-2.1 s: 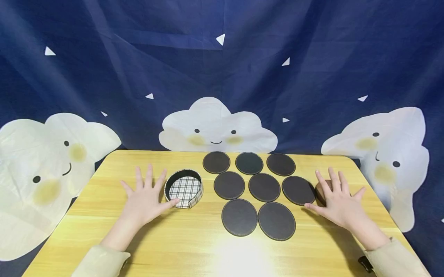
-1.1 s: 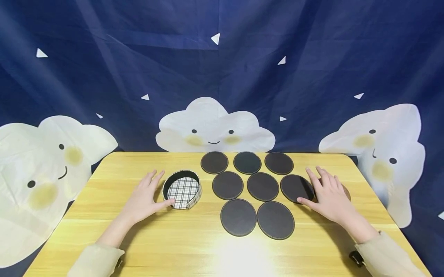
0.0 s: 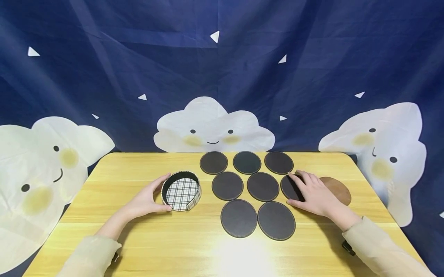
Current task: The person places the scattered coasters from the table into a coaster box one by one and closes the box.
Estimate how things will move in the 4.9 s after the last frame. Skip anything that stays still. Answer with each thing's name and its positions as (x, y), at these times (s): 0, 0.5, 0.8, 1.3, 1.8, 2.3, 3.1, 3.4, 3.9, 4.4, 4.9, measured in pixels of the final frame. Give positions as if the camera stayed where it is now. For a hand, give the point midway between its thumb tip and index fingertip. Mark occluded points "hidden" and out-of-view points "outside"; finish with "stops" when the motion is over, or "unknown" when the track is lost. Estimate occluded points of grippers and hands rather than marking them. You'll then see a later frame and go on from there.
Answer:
round black coaster: (294, 188) (294, 187) (293, 187) (292, 181) (275, 176) (252, 172) (204, 174) (191, 176) (178, 186) (176, 190) (177, 192)
right hand: (289, 188) (287, 187) (286, 186) (286, 181) (269, 175) (245, 173) (198, 176) (184, 180) (171, 190) (169, 194) (170, 194)

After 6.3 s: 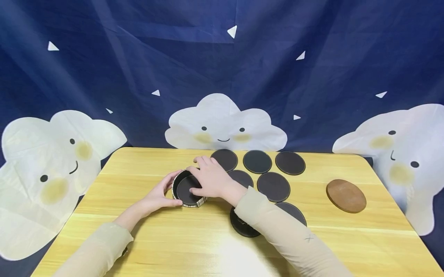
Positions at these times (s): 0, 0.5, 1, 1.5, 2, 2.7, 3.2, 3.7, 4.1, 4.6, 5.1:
round black coaster: (225, 159) (225, 159) (225, 159) (219, 160) (219, 160) (218, 161) (218, 161) (214, 162) (202, 167) (191, 174) (184, 183)
right hand: (187, 180) (199, 167) (207, 159) (210, 161) (211, 161) (212, 162) (212, 161) (207, 162) (196, 169) (184, 177) (178, 187)

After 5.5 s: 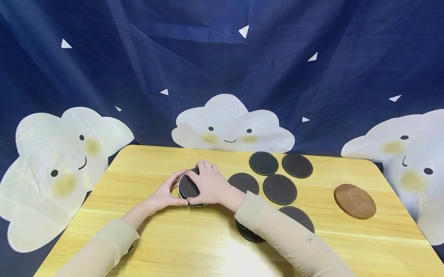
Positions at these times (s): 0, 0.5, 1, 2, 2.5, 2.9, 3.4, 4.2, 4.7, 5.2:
round black coaster: (243, 185) (243, 185) (243, 185) (243, 185) (243, 185) (243, 185) (240, 188) (238, 186) (235, 181) (227, 176)
right hand: (184, 188) (186, 189) (187, 188) (197, 187) (213, 187) (222, 190) (226, 191) (227, 189) (225, 183) (215, 179)

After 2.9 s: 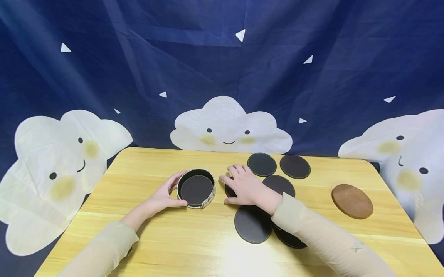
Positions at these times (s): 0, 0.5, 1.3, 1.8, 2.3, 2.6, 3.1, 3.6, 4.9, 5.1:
round black coaster: (235, 189) (237, 188) (236, 187) (233, 182) (225, 177) (215, 177) (201, 181) (191, 185) stops
right hand: (221, 191) (224, 192) (225, 191) (223, 184) (214, 180) (204, 181) (189, 184) (181, 189) stops

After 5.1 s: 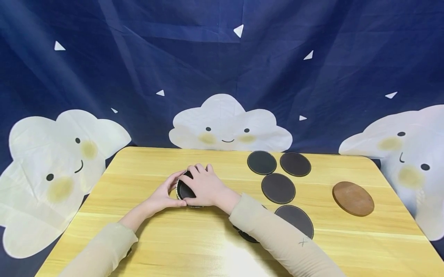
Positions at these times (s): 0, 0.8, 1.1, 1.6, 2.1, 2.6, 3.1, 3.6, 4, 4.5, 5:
round black coaster: (246, 235) (246, 235) (246, 235) (246, 235) (246, 235) (248, 225) (249, 224) (245, 217) (238, 207) (228, 198) (214, 193)
right hand: (179, 190) (192, 197) (201, 203) (218, 215) (232, 227) (238, 229) (238, 227) (234, 218) (229, 208) (217, 200) (203, 194)

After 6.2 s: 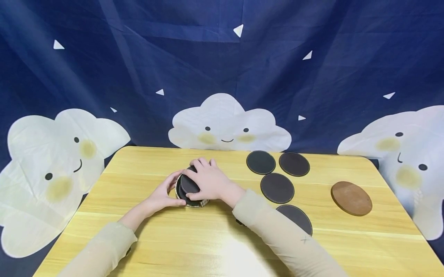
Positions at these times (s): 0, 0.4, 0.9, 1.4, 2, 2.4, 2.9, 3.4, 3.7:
right hand: (183, 185) (179, 188) (179, 190) (179, 191) (180, 191) (182, 191) (190, 194) (207, 201) (221, 206)

